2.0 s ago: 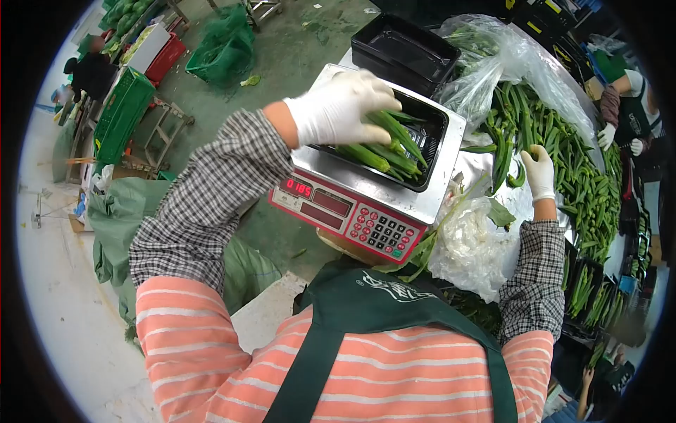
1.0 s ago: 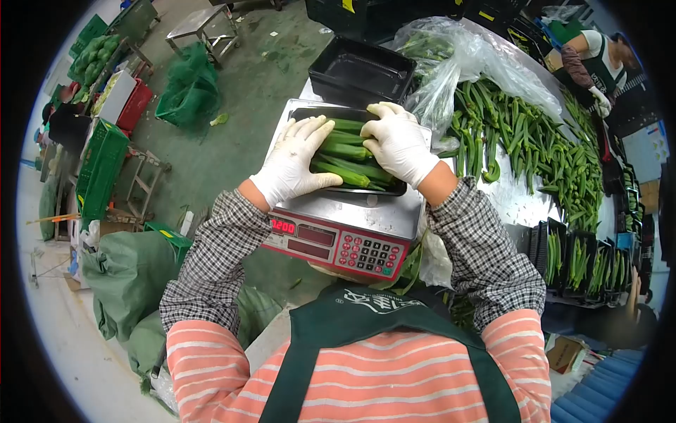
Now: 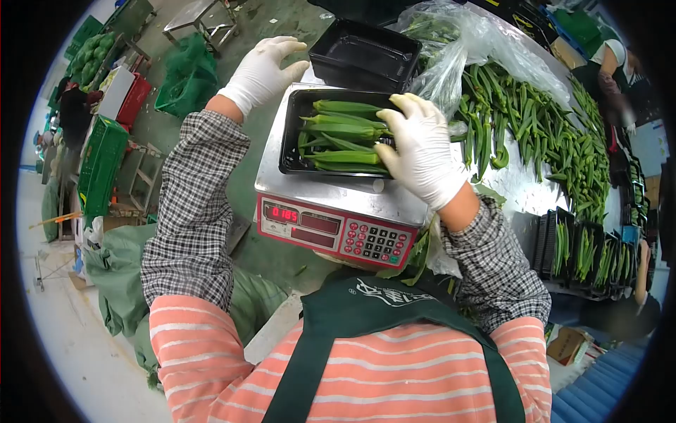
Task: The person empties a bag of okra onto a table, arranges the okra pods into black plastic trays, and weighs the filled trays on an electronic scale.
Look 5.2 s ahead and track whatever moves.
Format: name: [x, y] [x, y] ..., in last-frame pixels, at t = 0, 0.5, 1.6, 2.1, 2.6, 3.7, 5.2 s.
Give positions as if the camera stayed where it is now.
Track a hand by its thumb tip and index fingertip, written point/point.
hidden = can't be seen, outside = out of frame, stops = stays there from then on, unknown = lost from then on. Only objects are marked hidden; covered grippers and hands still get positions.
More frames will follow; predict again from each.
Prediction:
black plastic tray: [340, 132] [346, 135] [568, 246] stops
black plastic tray: [364, 54] [370, 52] [340, 112] [368, 124] [360, 120] stops
bunch of okra pods: [344, 135] [346, 138] [570, 247] stops
left hand: [302, 62]/[300, 44] [335, 61]/[335, 53] [319, 148]/[325, 141] [463, 132]/[467, 116] [478, 146]/[462, 137] [472, 145]/[466, 135] [393, 102]/[414, 69]
right hand: [383, 147]/[386, 115] [442, 148]/[440, 143] [571, 275]/[562, 285] [564, 239]/[563, 244] [509, 166]/[510, 161] [524, 139]/[518, 132] [501, 144]/[503, 138]

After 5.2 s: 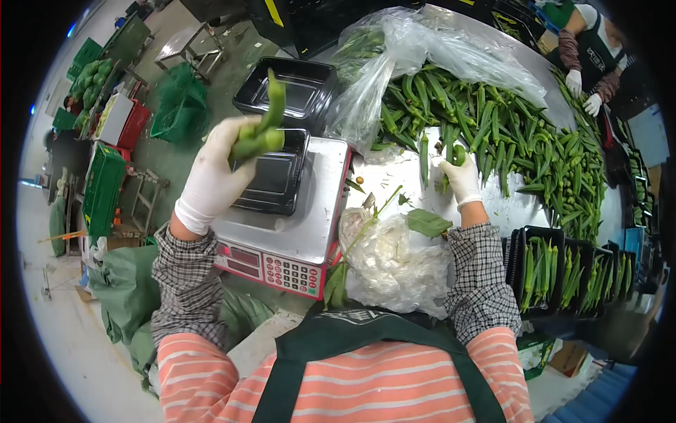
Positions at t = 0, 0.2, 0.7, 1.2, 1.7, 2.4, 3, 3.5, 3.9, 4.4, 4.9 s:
bunch of okra pods: [263, 129] [266, 172] [254, 179] [254, 179] [254, 179] hidden hidden hidden hidden hidden hidden
bunch of okra pods: [454, 151] [427, 148] [428, 149] [241, 151] [252, 156] stops
bunch of okra pods: hidden hidden hidden hidden hidden hidden hidden [472, 152] [472, 152] [449, 142] [394, 120]
bunch of okra pods: hidden hidden hidden hidden hidden hidden hidden [481, 182] [486, 199] [485, 178] [474, 167]
left hand: [245, 159]/[256, 122] [234, 183]/[251, 158] [194, 186]/[192, 159] [198, 157]/[210, 133] [238, 162]/[238, 138] [349, 174]/[356, 145] [398, 172]/[407, 146] [452, 158]/[444, 147] [442, 158]/[432, 149] [471, 164]/[466, 155] [378, 162]/[375, 121]
right hand: [441, 161]/[447, 154] [421, 161]/[433, 155] [422, 163]/[435, 155] [253, 167]/[255, 142] [474, 161]/[479, 155] [426, 175]/[427, 172] [466, 144]/[484, 121] [489, 185]/[492, 178] [489, 208]/[493, 198] [480, 184]/[484, 177] [469, 177]/[470, 170]

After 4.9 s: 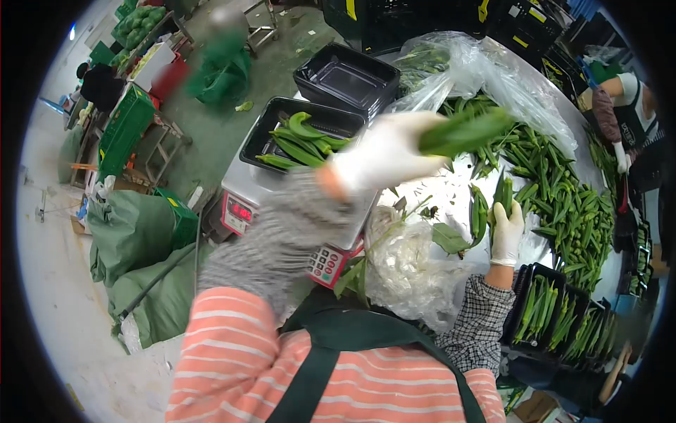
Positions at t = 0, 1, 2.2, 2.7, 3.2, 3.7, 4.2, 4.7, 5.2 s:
black plastic tray: [301, 137] [301, 137] [301, 137] [301, 137] [301, 137] [306, 144] [424, 193] [572, 312] [572, 310]
bunch of okra pods: [465, 131] [262, 155] [262, 155] [262, 155] [262, 155] [284, 157] [430, 228] hidden hidden
okra pod: hidden [180, 123] [172, 135] [316, 139] [298, 141] hidden hidden hidden hidden
bunch of okra pods: [504, 196] [395, 140] [315, 123] [315, 123] [315, 123] [313, 125] [443, 186] hidden hidden
left hand: [442, 163]/[444, 128] [194, 136]/[200, 127] [186, 140]/[194, 131] [287, 137]/[293, 116] [215, 123]/[216, 110] [214, 131]/[219, 116] [291, 117]/[303, 102] [373, 120]/[382, 108] [359, 90]/[360, 76]
right hand: [498, 204]/[500, 198] [391, 158]/[396, 143] [367, 158]/[373, 155] [383, 163]/[390, 158] [347, 150]/[347, 133] [346, 143]/[359, 141] [466, 236]/[457, 234] [567, 343]/[561, 339] [570, 349]/[565, 347]

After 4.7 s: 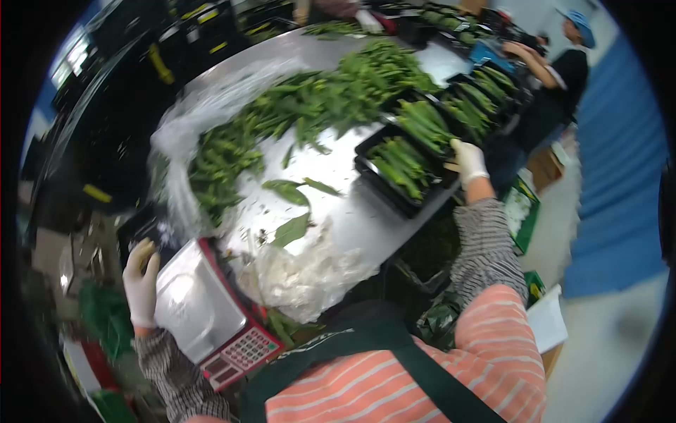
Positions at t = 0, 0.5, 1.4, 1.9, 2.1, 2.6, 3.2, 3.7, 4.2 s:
black plastic tray: [146, 233] [150, 239] [141, 284] [161, 307] stops
bunch of okra pods: [298, 190] [298, 190] [298, 190] [291, 186] [303, 185] [246, 190] [238, 239] [242, 227] [255, 214]
left hand: [154, 259]/[151, 247] [146, 245]/[139, 236] [154, 305]/[149, 300] [244, 226]/[241, 204] [285, 191]/[286, 177] [248, 178]/[251, 176] [229, 227]/[230, 224] [229, 214]/[233, 207] [253, 208]/[254, 199]
right hand: [453, 139]/[449, 144] [467, 136]/[463, 140] [344, 180]/[341, 174] [316, 186]/[314, 179] [319, 185]/[318, 177] [251, 193]/[250, 186] [213, 167]/[214, 143] [263, 164]/[256, 156] [272, 223]/[256, 197]

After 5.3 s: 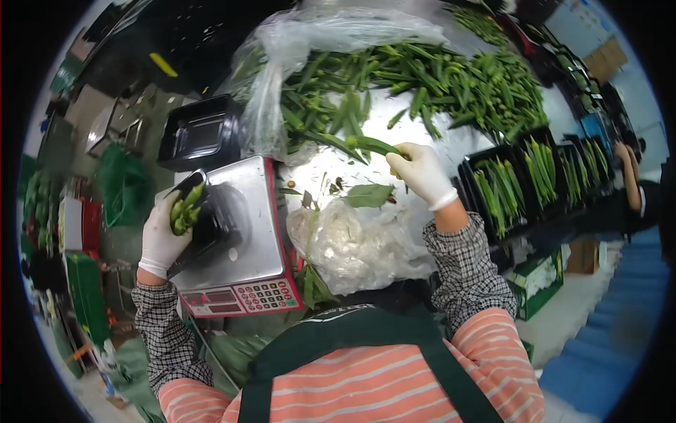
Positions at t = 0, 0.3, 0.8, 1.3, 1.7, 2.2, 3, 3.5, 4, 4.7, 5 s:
black plastic tray: [199, 220] [199, 220] [182, 226] [177, 235] [185, 228] [185, 223] [184, 228] stops
bunch of okra pods: [187, 208] [195, 220] [187, 231] [187, 231] [201, 223] [192, 227] [184, 234] stops
okra pod: [376, 146] [499, 279] hidden hidden hidden hidden hidden hidden hidden hidden hidden
bunch of okra pods: hidden hidden hidden hidden [347, 161] [347, 161] [328, 154] [153, 234] [160, 251] [164, 247] [174, 240]
okra pod: hidden hidden hidden hidden hidden [384, 127] hidden hidden [142, 197] [131, 192] [186, 165]
left hand: [185, 226]/[175, 190] [187, 243]/[181, 197] [162, 259]/[151, 236] [154, 304]/[144, 291] [186, 216]/[180, 200] [176, 220]/[170, 201] [136, 267]/[130, 256] [136, 283]/[131, 272] [127, 298]/[122, 289] [160, 264]/[151, 250] [167, 249]/[155, 232]
right hand: [391, 158]/[390, 157] [512, 284]/[512, 278] [360, 165]/[358, 127] [347, 147]/[336, 124] [382, 134]/[377, 125] [377, 141]/[384, 133] [340, 168]/[348, 157] [178, 241]/[170, 220] [148, 202]/[147, 193] [138, 198]/[136, 189] [190, 172]/[192, 165]

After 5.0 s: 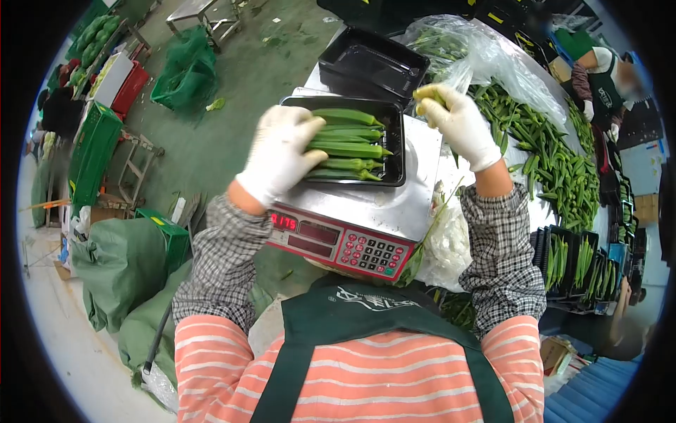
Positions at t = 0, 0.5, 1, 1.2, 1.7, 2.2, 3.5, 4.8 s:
black plastic tray: [557, 260] [557, 260] [557, 260] [557, 260] [557, 260] [557, 260] [559, 265] [582, 277]
black plastic tray: [582, 264] [582, 264] [582, 264] [582, 264] [582, 264] [582, 264] [585, 260] [600, 272]
black plastic tray: [344, 141] [371, 151] [593, 260] [606, 279] [600, 280] [617, 285] [618, 294] [622, 282]
black plastic tray: [373, 63] [373, 63] [369, 64] [366, 61] [386, 65] [374, 138] stops
bunch of okra pods: [557, 260] [557, 260] [557, 260] [557, 260] [557, 260] [557, 260] [557, 265] [581, 278]
bunch of okra pods: [345, 144] [373, 154] [593, 260] [605, 280] [599, 281] [616, 286] [618, 294] [621, 282]
okra pod: [429, 95] [532, 239] [559, 318] [574, 319] [568, 323] [558, 273] [504, 203] [504, 203]
left hand: [316, 150]/[320, 123] [308, 76]/[309, 62] [360, 85]/[364, 81] [356, 80]/[357, 75] [359, 80]/[370, 78] [379, 185]/[404, 161] [554, 240]/[543, 246] [587, 271]/[572, 261]
right hand: [424, 103]/[418, 97] [420, 164]/[414, 167] [586, 299]/[581, 301] [596, 307]/[593, 306] [593, 305]/[586, 307] [576, 253]/[571, 246] [586, 269]/[601, 270] [600, 280]/[607, 281]

